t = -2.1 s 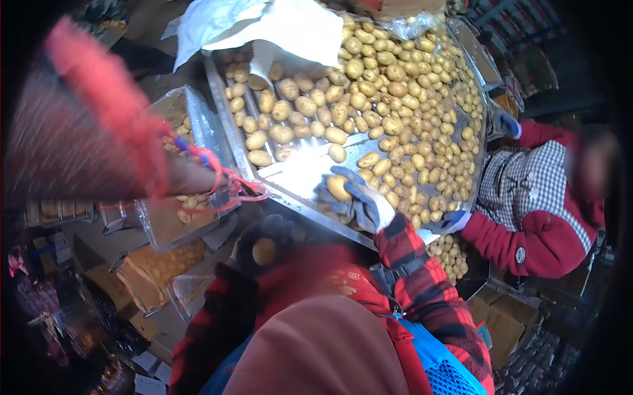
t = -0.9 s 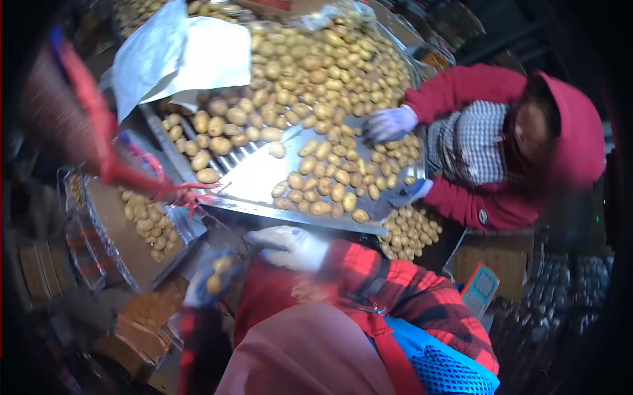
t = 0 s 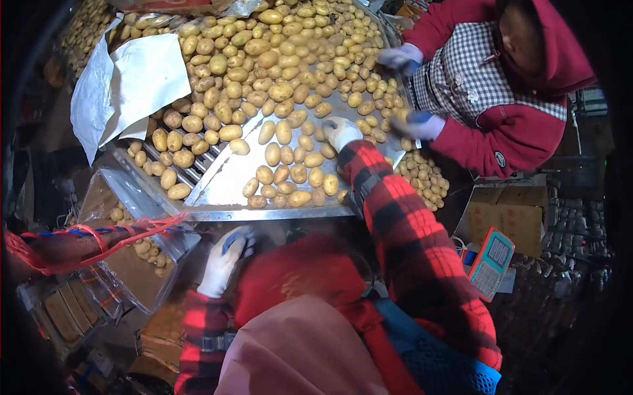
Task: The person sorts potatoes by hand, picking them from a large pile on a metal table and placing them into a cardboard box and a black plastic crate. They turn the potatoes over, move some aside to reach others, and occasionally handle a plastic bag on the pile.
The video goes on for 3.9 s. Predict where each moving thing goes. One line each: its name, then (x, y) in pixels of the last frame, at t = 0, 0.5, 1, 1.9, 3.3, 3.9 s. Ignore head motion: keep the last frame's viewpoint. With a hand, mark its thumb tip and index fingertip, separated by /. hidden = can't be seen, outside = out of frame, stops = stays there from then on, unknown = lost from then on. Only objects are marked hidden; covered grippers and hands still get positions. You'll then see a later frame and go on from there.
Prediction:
left hand: (241, 239)/(248, 231) (229, 222)/(233, 214) (239, 211)/(242, 204) (264, 156)/(281, 155) (217, 318)/(222, 312) (186, 336)/(183, 327)
right hand: (320, 133)/(321, 123) (238, 195)/(231, 174) (331, 195)/(332, 174) (301, 141)/(299, 128) (272, 210)/(254, 208) (235, 189)/(233, 181)

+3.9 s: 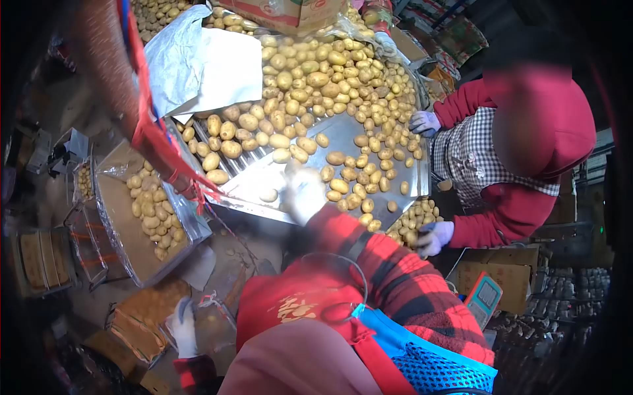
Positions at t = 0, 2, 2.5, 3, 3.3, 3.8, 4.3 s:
left hand: (187, 309)/(185, 300) (279, 207)/(285, 198) (222, 331)/(215, 327) (242, 261)/(242, 256) (277, 238)/(278, 232) (270, 244)/(273, 237) (289, 214)/(307, 213)
right hand: (288, 189)/(287, 182) (292, 223)/(289, 206) (332, 234)/(328, 214) (364, 137)/(362, 122) (359, 206)/(352, 199) (363, 211)/(365, 207) (326, 218)/(323, 207)

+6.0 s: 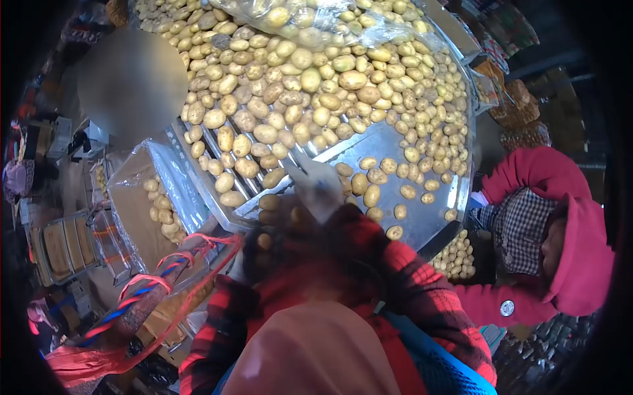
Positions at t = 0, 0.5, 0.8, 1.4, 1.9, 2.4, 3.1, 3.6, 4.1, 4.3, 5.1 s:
handful of small potatoes: (264, 242) (265, 240) (266, 240) (299, 228) (304, 224) (297, 229) (283, 236) (313, 227) (424, 300) hidden hidden
handful of yellow potatoes: hidden hidden hidden hidden hidden hidden hidden (385, 208) (444, 309) hidden hidden
left hand: (280, 248)/(279, 236) (285, 251)/(282, 225) (258, 233)/(271, 219) (294, 209)/(313, 204) (301, 205)/(315, 203) (299, 209)/(312, 204) (279, 223)/(294, 216) (307, 203)/(331, 200) (430, 303)/(433, 297) (450, 298)/(447, 292) (298, 223)/(303, 215)
right hand: (298, 182)/(290, 165) (271, 228)/(260, 209) (250, 142)/(247, 126) (331, 177)/(333, 163) (389, 133)/(395, 130) (390, 105)/(389, 92) (362, 108)/(368, 103) (409, 201)/(382, 195) (456, 310)/(450, 302) (455, 314)/(459, 306) (399, 158)/(401, 153)

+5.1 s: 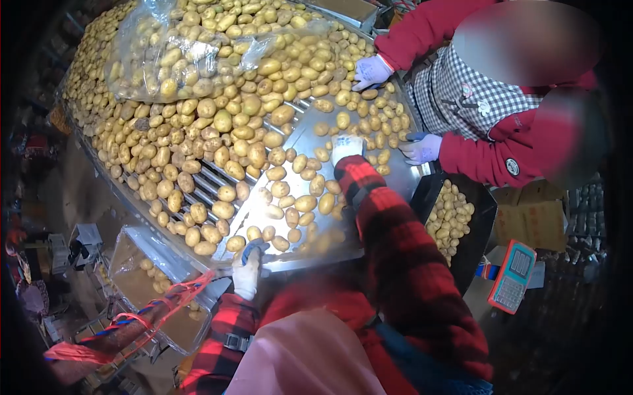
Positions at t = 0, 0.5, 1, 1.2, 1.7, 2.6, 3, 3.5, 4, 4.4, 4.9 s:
clear plastic bag of potatoes: (188, 57) (188, 57) (188, 57) (188, 57) (169, 53) (160, 61) stops
right hand: (334, 150)/(335, 145) (376, 217)/(383, 193) (233, 202)/(223, 179) (219, 177)/(208, 154) (194, 78)/(195, 64) (217, 111)/(213, 100) (245, 222)/(237, 205) (249, 161)/(243, 144) (243, 198)/(233, 182) (269, 141)/(269, 121) (291, 167)/(287, 156)

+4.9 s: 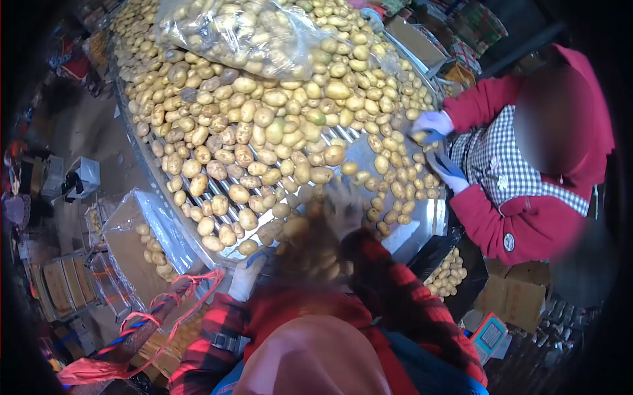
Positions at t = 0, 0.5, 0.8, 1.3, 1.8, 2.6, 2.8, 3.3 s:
left hand: (263, 257)/(270, 250) (262, 260)/(266, 250) (261, 258)/(268, 252) (262, 263)/(264, 254) (266, 276)/(271, 270) (227, 258)/(239, 250) (219, 269)/(236, 251) (220, 270)/(233, 254)
right hand: (329, 197)/(328, 185) (306, 111)/(308, 89) (308, 108)/(310, 91) (222, 222)/(212, 203) (174, 205)/(175, 200) (224, 135)/(230, 119) (237, 149)/(239, 141) (196, 126)/(196, 113)

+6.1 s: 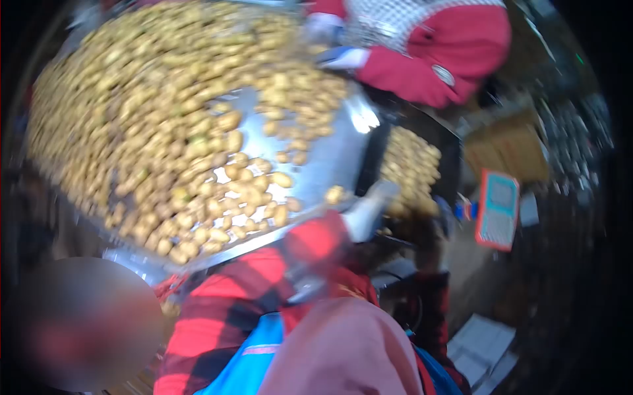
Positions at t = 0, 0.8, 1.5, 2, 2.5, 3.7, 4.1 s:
left hand: (390, 195)/(389, 188) (220, 255)/(218, 246) (209, 245)/(208, 235) (208, 246)/(205, 236) (212, 253)/(208, 243) (218, 293)/(209, 285) (220, 287)/(212, 278)
right hand: (429, 219)/(433, 202) (188, 189)/(171, 192) (216, 187)/(207, 175) (205, 193)/(193, 184) (236, 191)/(232, 170) (199, 235)/(193, 231) (183, 256)/(176, 257)

